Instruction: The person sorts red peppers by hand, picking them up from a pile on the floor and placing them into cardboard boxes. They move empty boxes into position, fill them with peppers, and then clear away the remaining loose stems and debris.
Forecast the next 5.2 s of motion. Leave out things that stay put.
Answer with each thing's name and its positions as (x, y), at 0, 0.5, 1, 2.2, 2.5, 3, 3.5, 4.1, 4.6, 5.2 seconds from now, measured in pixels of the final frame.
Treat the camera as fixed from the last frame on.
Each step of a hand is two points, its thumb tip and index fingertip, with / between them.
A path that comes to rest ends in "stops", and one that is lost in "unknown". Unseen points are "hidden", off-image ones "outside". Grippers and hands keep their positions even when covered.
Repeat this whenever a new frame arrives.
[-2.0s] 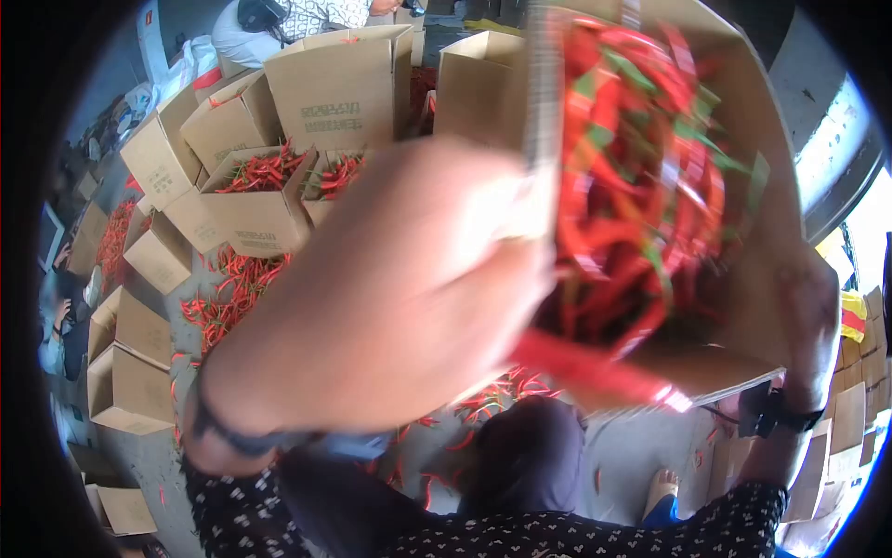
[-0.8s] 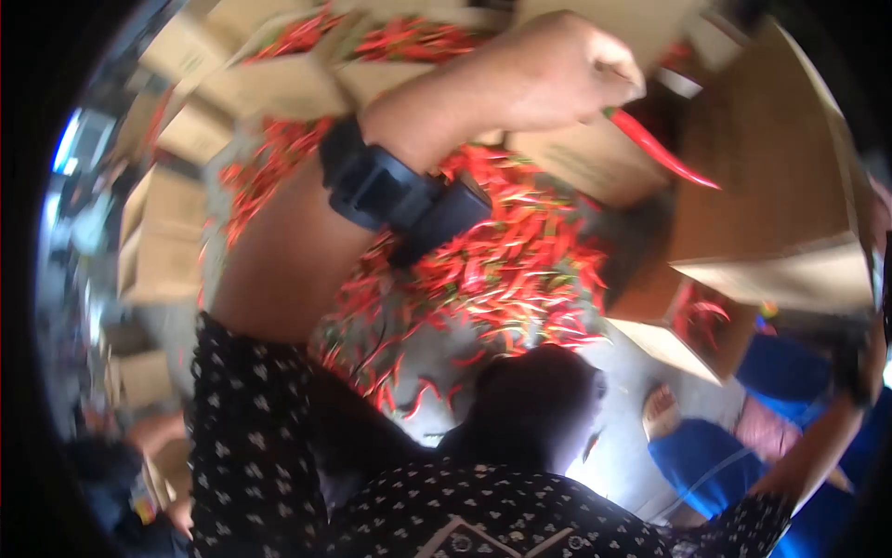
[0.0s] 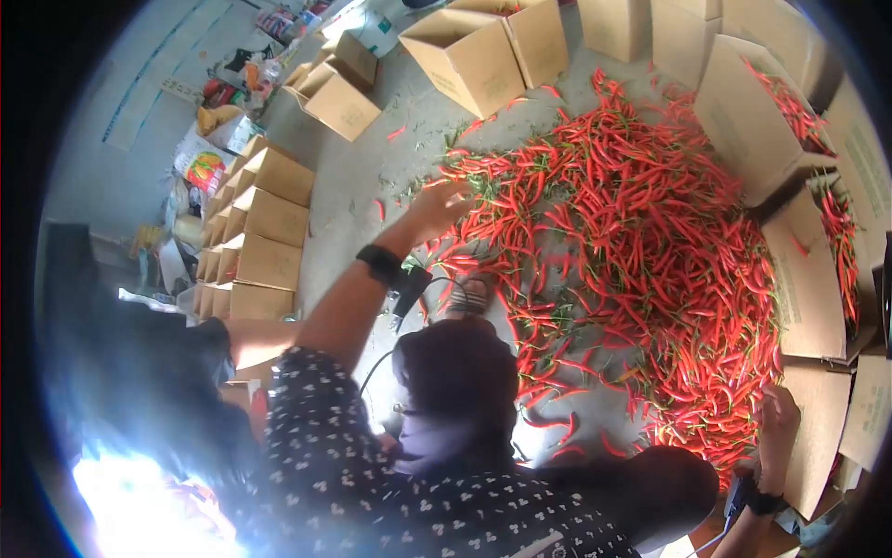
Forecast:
open cardboard box: (339, 102) (339, 102) (339, 102) (455, 132) (536, 128) (527, 164) (598, 196) (598, 196) (535, 146) (512, 141)
left hand: (465, 204)/(461, 187) (466, 193)/(466, 179) (326, 98)/(301, 85) (395, 169)/(402, 163) (452, 187)/(465, 182) (449, 239)/(456, 231) (602, 153)/(620, 94) (605, 302)/(651, 259) (523, 224)/(545, 216) (677, 213)/(659, 155)
right hand: (767, 398)/(765, 390) (723, 235)/(723, 224) (635, 173)/(648, 168) (739, 344)/(759, 348) (768, 368)/(783, 384) (723, 315)/(750, 316) (753, 281)/(771, 297) (736, 278)/(757, 283) (736, 279)/(756, 285) (744, 278)/(757, 282)

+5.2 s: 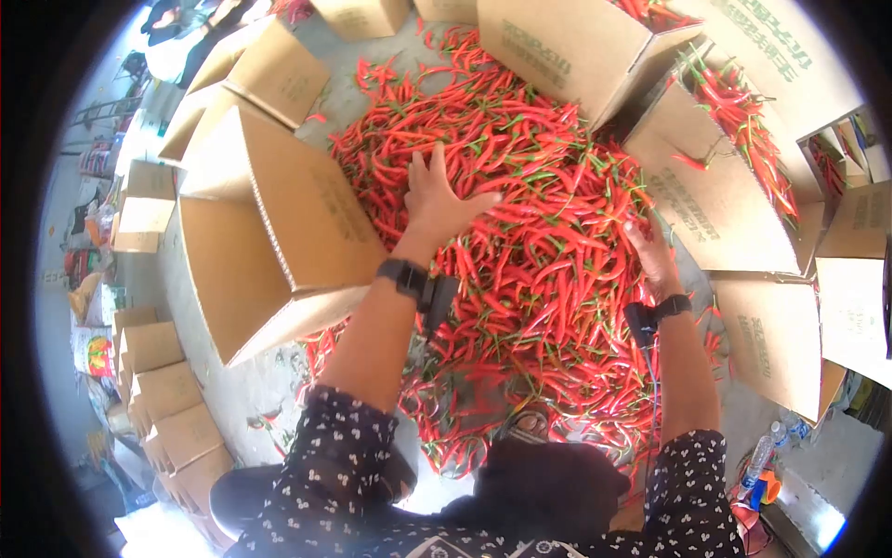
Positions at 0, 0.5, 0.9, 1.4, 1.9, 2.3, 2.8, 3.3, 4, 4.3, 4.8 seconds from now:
bunch of red peppers: hidden (556, 201) (560, 259) (394, 244) (137, 304) (160, 311) hidden hidden hidden hidden (220, 302)
bunch of red peppers: hidden hidden hidden hidden hidden hidden hidden hidden (537, 352) (545, 348) (543, 286)
left hand: (496, 203)/(442, 141) (528, 239)/(506, 155) (536, 297)/(517, 204) (382, 394)/(265, 204) (132, 288)/(143, 229) (156, 281)/(166, 256) (212, 270)/(203, 222) (488, 396)/(468, 312) (527, 396)/(511, 314) (531, 399)/(518, 317) (463, 402)/(389, 264)
right hand: (625, 223)/(643, 210) (584, 234)/(598, 216) (572, 276)/(582, 243) (405, 346)/(460, 165) (113, 266)/(119, 238) (116, 290)/(120, 235) (669, 358)/(703, 348) (603, 389)/(649, 380) (553, 371)/(601, 343) (546, 373)/(593, 344) (479, 395)/(589, 287)

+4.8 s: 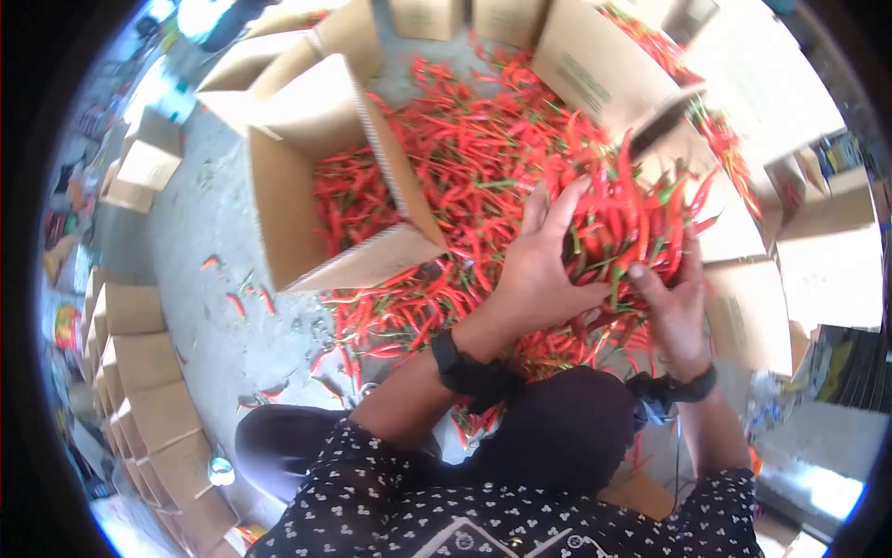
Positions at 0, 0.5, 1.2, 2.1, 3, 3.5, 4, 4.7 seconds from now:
open cardboard box: (339, 181) (339, 181) (339, 181) (339, 181) (339, 181) (339, 181) (335, 169) (476, 178)
bunch of red peppers: (630, 223) (322, 150) (349, 183) (349, 183) (349, 183) hidden hidden hidden
bunch of red peppers: hidden hidden hidden (534, 237) (578, 268) (385, 70) (324, 177) hidden
left hand: (599, 288)/(575, 179) (296, 179)/(279, 138) (505, 239)/(476, 196) (538, 273)/(491, 213) (584, 303)/(550, 233) (387, 128)/(319, 16) (251, 176)/(240, 141) (360, 158)/(382, 141)
right hand: (629, 264)/(669, 214) (260, 147)/(296, 61) (585, 142)/(598, 120) (564, 215)/(571, 181) (590, 256)/(587, 235) (373, 25)/(396, 4) (374, 162)/(404, 98) (588, 223)/(590, 219)

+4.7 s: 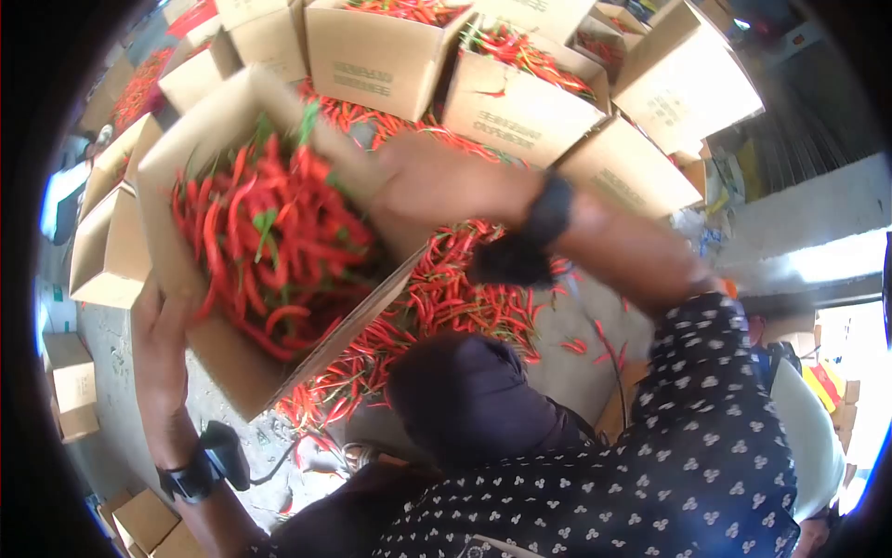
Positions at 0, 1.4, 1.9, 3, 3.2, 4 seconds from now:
open cardboard box: (276, 237) (691, 319) stops
cardboard box with green print: (686, 81) (686, 81) (686, 81) (686, 81) (680, 85) (669, 108)
left hand: (187, 285)/(198, 258) (447, 283)/(442, 272) (428, 313)/(424, 302) (391, 247)/(377, 240) (378, 274)/(374, 270) (472, 385)/(475, 369)
right hand: (381, 209)/(386, 202) (587, 323)/(602, 320) (580, 229)/(592, 229) (548, 108)/(571, 73) (717, 61)/(751, 60) (709, 78)/(732, 68)

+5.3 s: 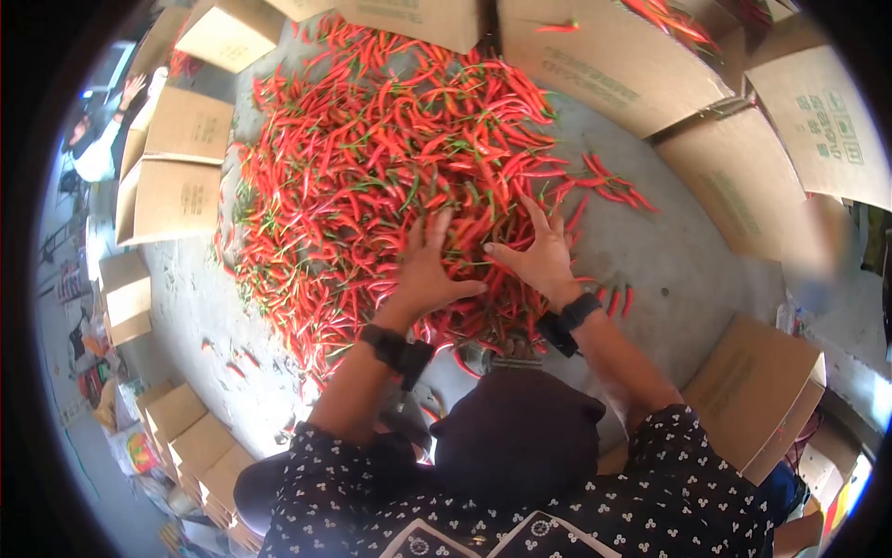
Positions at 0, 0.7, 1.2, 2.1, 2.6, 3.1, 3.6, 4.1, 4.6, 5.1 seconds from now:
bunch of red peppers: (477, 244) (488, 221) (488, 215) (515, 166) (727, 516) hidden hidden hidden hidden hidden
left hand: (481, 289)/(443, 208) (482, 275)/(462, 204) (488, 278)/(461, 199) (363, 217)/(373, 169) (368, 257)/(381, 231) (353, 241)/(367, 216) (412, 401)/(419, 398) (370, 323)/(375, 296) (261, 464)/(257, 456) (284, 367)/(274, 348)
right hand: (485, 254)/(529, 198) (478, 257)/(523, 211) (476, 248)/(500, 209) (484, 204)/(492, 174) (718, 514)/(726, 475) (652, 493)/(662, 483) (666, 322)/(682, 316) (427, 327)/(420, 304) (481, 379)/(468, 379) (488, 351)/(482, 342)

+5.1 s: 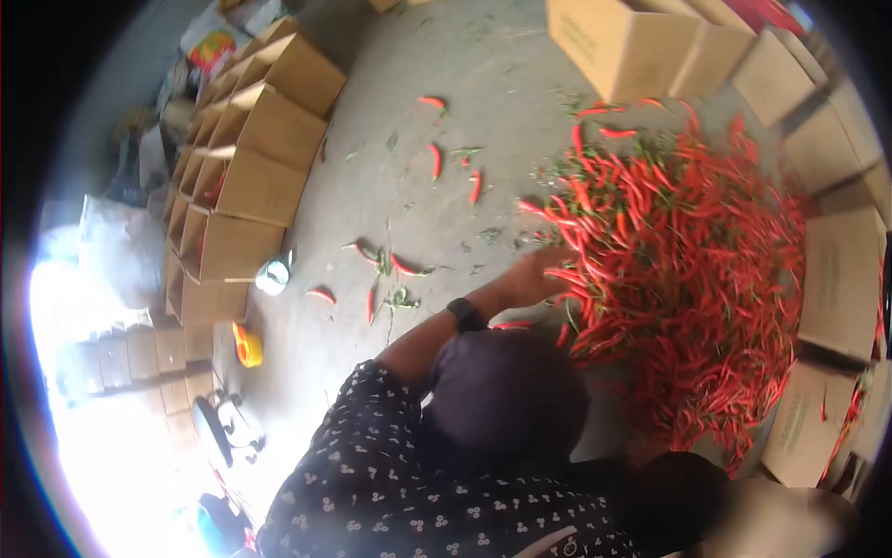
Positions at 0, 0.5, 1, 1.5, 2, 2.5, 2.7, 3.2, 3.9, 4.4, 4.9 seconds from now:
open cardboard box: outside outside outside outside outside outside outside outside outside outside (498, 12)
cardboard box partly filled with peppers: (617, 45) (617, 45) (617, 45) (617, 45) (617, 45) (617, 45) (617, 45) (617, 45) (614, 20) (608, 7) (626, 17)
few loose red peppers: (323, 296) (323, 296) (326, 303) (369, 247) (434, 167) (526, 181) hidden hidden hidden hidden hidden
curved red pepper: (432, 102) (432, 102) (432, 102) (432, 102) (432, 102) (432, 102) (432, 102) (434, 99) outside outside hidden
left hand: (558, 287)/(562, 257) (426, 266)/(423, 264) (324, 296)/(320, 305) (370, 237)/(361, 246) (435, 169)/(427, 167) (523, 189)/(516, 180) (608, 137)/(603, 119) (435, 113)/(441, 103) outside outside (496, 33)/(501, 31)
right hand: (621, 452)/(619, 439) (702, 426)/(701, 414) (718, 285)/(721, 276) (625, 283)/(627, 266) (647, 298)/(647, 266) (655, 305)/(649, 270) (654, 301)/(646, 272) (677, 215)/(679, 208) (598, 7)/(607, 3) (604, 7)/(614, 4) (728, 122)/(737, 100)

